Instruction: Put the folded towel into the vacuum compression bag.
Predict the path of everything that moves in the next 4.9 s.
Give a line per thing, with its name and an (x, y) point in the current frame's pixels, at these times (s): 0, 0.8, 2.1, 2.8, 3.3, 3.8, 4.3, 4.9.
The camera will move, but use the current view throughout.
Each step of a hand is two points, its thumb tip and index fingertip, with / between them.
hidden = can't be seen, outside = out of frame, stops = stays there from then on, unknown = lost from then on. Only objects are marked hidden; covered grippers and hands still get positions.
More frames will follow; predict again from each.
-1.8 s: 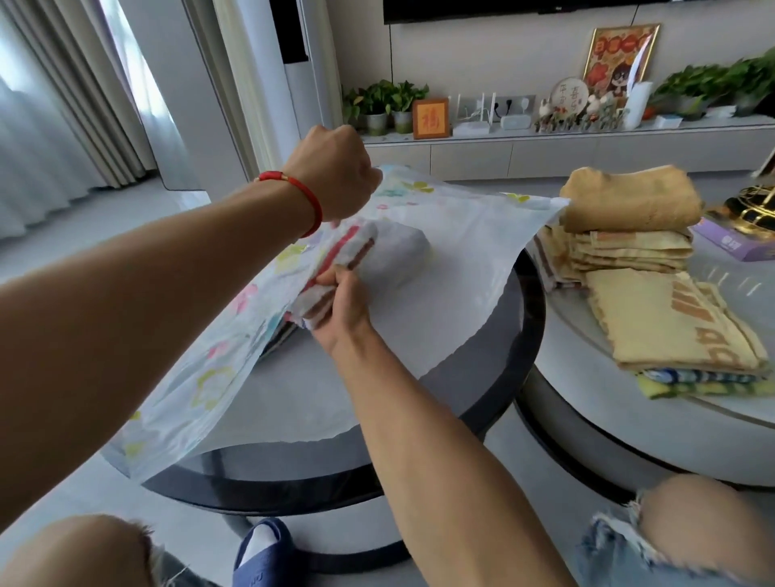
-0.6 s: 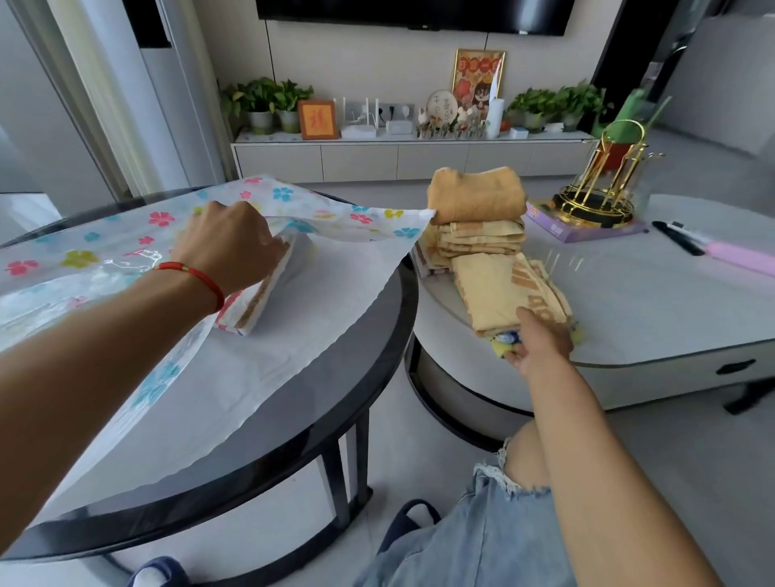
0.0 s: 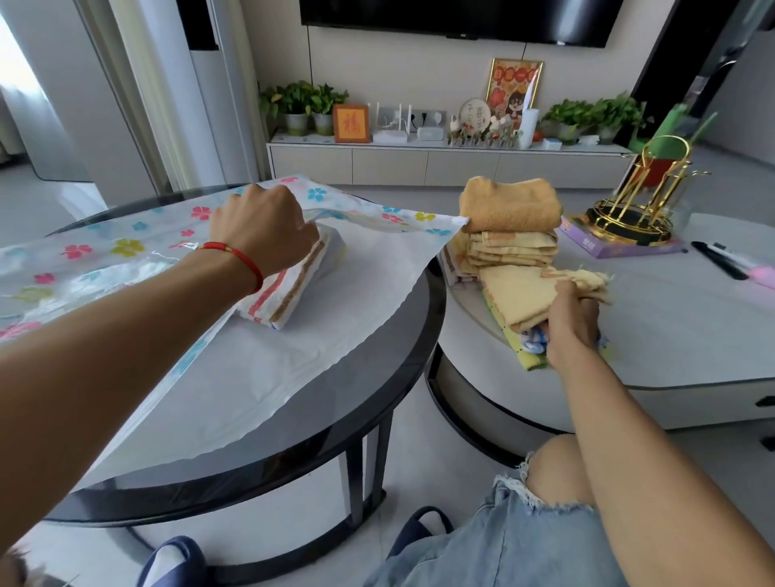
floral vacuum compression bag: (224, 303) (200, 307) (198, 305) (221, 308) (209, 305) (210, 305) (202, 296) (201, 297)
yellow towel with orange lettering: (539, 293) (368, 224) (350, 236) stops
blue striped towel: (535, 341) (535, 341) (535, 341) (536, 307) (488, 285) (352, 218) (338, 197) (354, 211)
left hand: (312, 222)/(293, 238) (296, 153)/(285, 163) (315, 220)/(296, 218) (326, 230)/(303, 228) (323, 197)/(302, 203) (295, 142)/(282, 156) (297, 149)/(279, 162) (297, 157)/(280, 171)
right hand: (563, 286)/(562, 295) (394, 243)/(388, 222) (456, 280)/(452, 288) (558, 317)/(586, 315) (521, 279)/(494, 264) (362, 228)/(360, 214) (356, 203)/(348, 199) (358, 213)/(350, 205)

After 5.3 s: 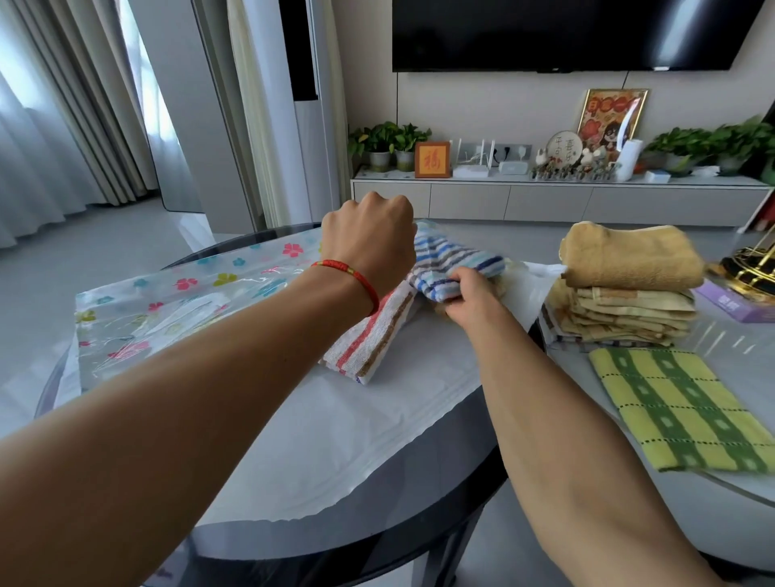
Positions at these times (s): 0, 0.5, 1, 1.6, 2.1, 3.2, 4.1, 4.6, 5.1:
floral vacuum compression bag: (303, 351) (286, 352) (299, 360) (304, 347) (279, 363) (262, 337) (257, 352) (314, 334) (322, 337)
blue striped towel: (451, 264) (454, 282) (429, 259) stops
green and yellow checked towel: (678, 407) (678, 407) (674, 408) (694, 435) (354, 382) (214, 300) stops
left hand: (410, 216)/(390, 231) (418, 249)/(396, 264) (422, 280)/(416, 280) (387, 367)/(402, 310) (328, 304)/(343, 284) (304, 287)/(313, 273) (310, 280)/(319, 256) (406, 302)/(419, 304) (426, 285)/(416, 283)
right hand: (447, 278)/(449, 264) (438, 308)/(444, 282) (700, 405)/(715, 405) (670, 410)/(660, 400) (338, 385)/(327, 376) (320, 321)/(329, 293) (422, 343)/(416, 337) (659, 252)/(716, 273) (659, 240)/(667, 253)

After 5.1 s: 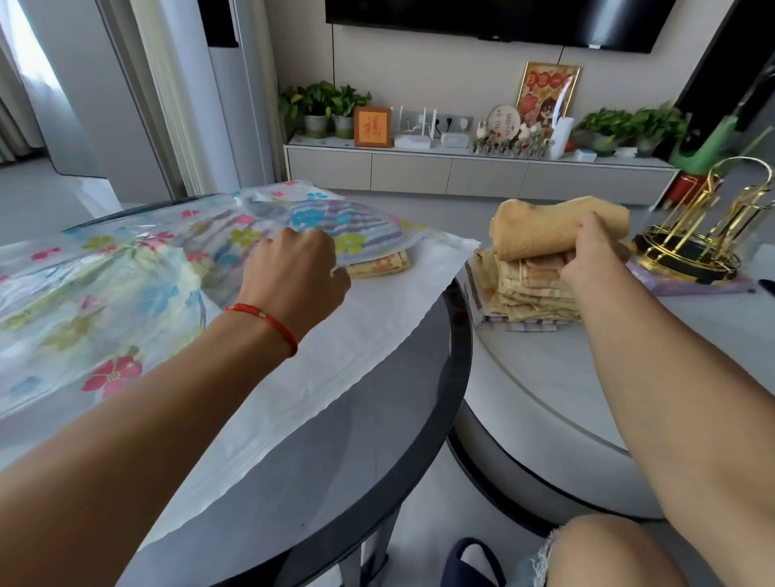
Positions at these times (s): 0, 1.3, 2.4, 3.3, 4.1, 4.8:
floral vacuum compression bag: (206, 333) (108, 344) (183, 336) (170, 335) (106, 348) (111, 348)
plain orange towel: (557, 228) (281, 319) (282, 335) stops
yellow towel with orange lettering: (533, 269) (533, 269) (540, 248) (537, 249) (208, 364) (202, 389)
left hand: (335, 266)/(324, 264) (284, 200)/(302, 185) (323, 212)/(321, 211) (312, 220)/(323, 220) (286, 204)/(309, 180) (304, 219)/(322, 208)
right hand: (578, 214)/(584, 228) (296, 342)/(343, 307) (578, 246)/(594, 252) (576, 234)/(542, 225) (192, 372)/(221, 365) (493, 271)/(482, 274)

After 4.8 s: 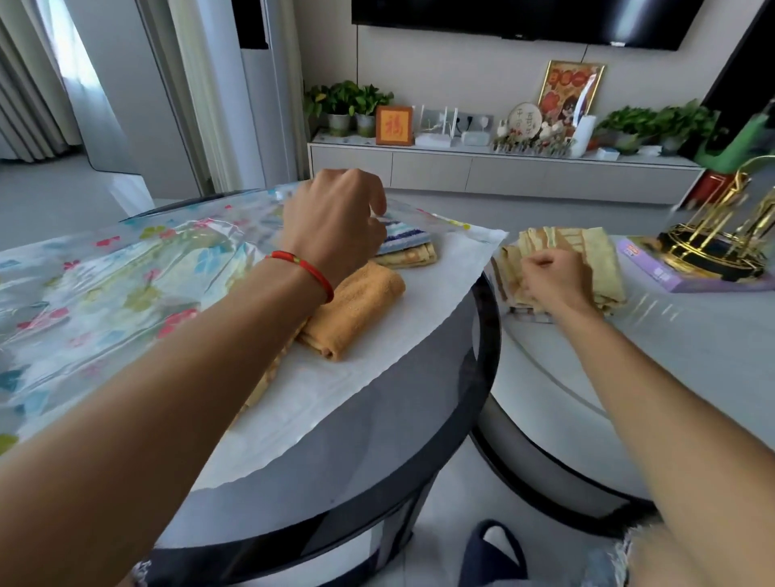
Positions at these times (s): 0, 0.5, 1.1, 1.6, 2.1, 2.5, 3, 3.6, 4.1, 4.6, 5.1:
floral vacuum compression bag: (212, 321) (266, 312) (241, 316) (229, 325) (220, 309) (221, 314) (220, 315) (244, 318) (275, 316) (275, 317) (267, 317)
yellow towel with orange lettering: (579, 260) (575, 262) (595, 253) (392, 260) (356, 254) (362, 250) (363, 261) (365, 272) stops
yellow towel with orange lettering: (573, 287) (573, 287) (573, 287) (573, 287) (573, 287) (573, 287) (573, 287) (570, 267) (570, 264) (583, 264) (577, 265)
left hand: (370, 215)/(384, 207) (383, 227)/(386, 221) (393, 222)/(396, 205) (369, 191)/(393, 176) (361, 172)/(383, 156) (361, 172)/(382, 160) (359, 174)/(381, 162) (383, 186)/(393, 181) (387, 184)/(397, 184) (395, 192)/(402, 192) (389, 194)/(397, 192)
right hand: (528, 268)/(516, 271) (578, 270)/(623, 276) (605, 256)/(591, 239) (400, 270)/(391, 259) (359, 240)/(353, 243) (373, 237)/(356, 227) (342, 283)/(346, 260) (571, 267)/(583, 268) (569, 277)/(604, 279) (590, 279)/(632, 284) (596, 281)/(615, 272)

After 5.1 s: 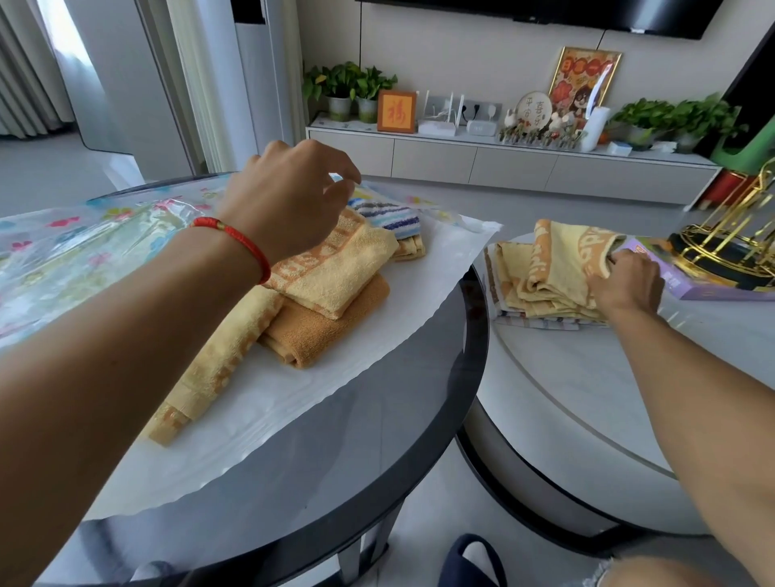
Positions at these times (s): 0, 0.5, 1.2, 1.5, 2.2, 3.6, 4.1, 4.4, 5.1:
floral vacuum compression bag: (200, 315) (196, 313) (148, 323) (146, 330) (156, 311) (217, 305) (213, 310) (207, 314) (170, 321)
yellow towel with orange lettering: (573, 263) (595, 237) (382, 389) (387, 391) (174, 316) hidden hidden hidden (187, 317)
yellow towel with orange lettering: (530, 290) (530, 290) (530, 290) (530, 290) (530, 290) (548, 278) (559, 271) (560, 317) (511, 339)
left hand: (350, 173)/(362, 171) (348, 168)/(361, 169) (331, 152)/(348, 154) (296, 205)/(325, 176) (150, 136)/(172, 131) (369, 213)/(368, 209) (368, 208)/(363, 208) (366, 203)/(362, 204) (273, 175)/(283, 159)
right hand: (595, 280)/(617, 271) (623, 221)/(609, 212) (399, 354)/(432, 388) (386, 383)/(422, 390) (165, 286)/(156, 292) (568, 283)/(605, 296) (585, 254)/(583, 254) (590, 298)/(586, 302) (564, 312)/(514, 304)

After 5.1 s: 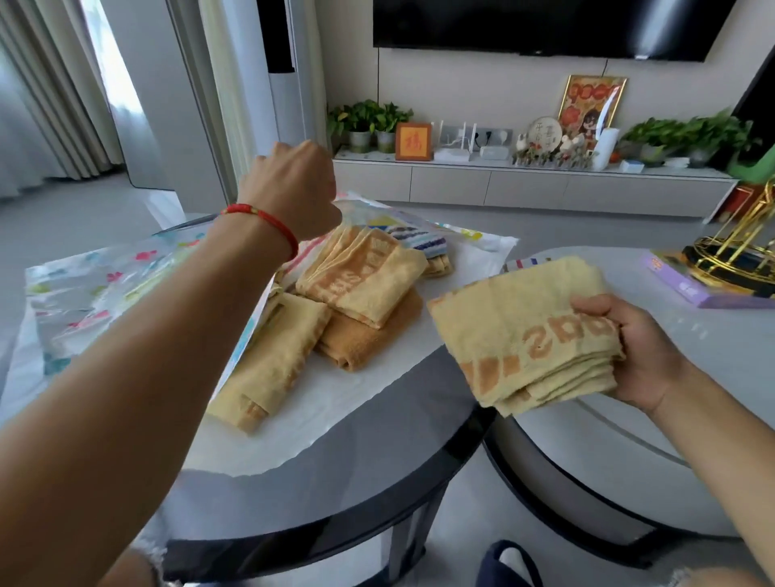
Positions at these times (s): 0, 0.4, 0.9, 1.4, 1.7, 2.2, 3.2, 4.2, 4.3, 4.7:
floral vacuum compression bag: (242, 327) (225, 320) (217, 321) (212, 323) (251, 324) (279, 323) (225, 321) (221, 320) (229, 321) (277, 318)
yellow towel with orange lettering: (529, 333) (309, 276) (310, 261) (332, 275) (332, 275) (332, 275) (332, 275) hidden hidden hidden
white towel with red, blue and brown stripes: (530, 264) (530, 264) (530, 264) (530, 264) (530, 264) (538, 283) (497, 313) (289, 363) stops
left hand: (325, 205)/(332, 191) (274, 162)/(301, 152) (276, 163)/(300, 153) (348, 209)/(344, 200) (385, 222)/(368, 215) (386, 222)/(374, 223) (309, 180)/(339, 178) (353, 207)/(357, 205) (362, 209)/(366, 203) (390, 228)/(388, 230)
right hand: (573, 309)/(529, 306) (327, 271)/(306, 270) (303, 257)/(309, 258) (377, 286)/(377, 301) (554, 294)/(558, 303) (541, 295)/(576, 292) (537, 292)/(508, 288) (503, 291)/(498, 311) (569, 309)/(569, 320) (594, 300)/(628, 319)

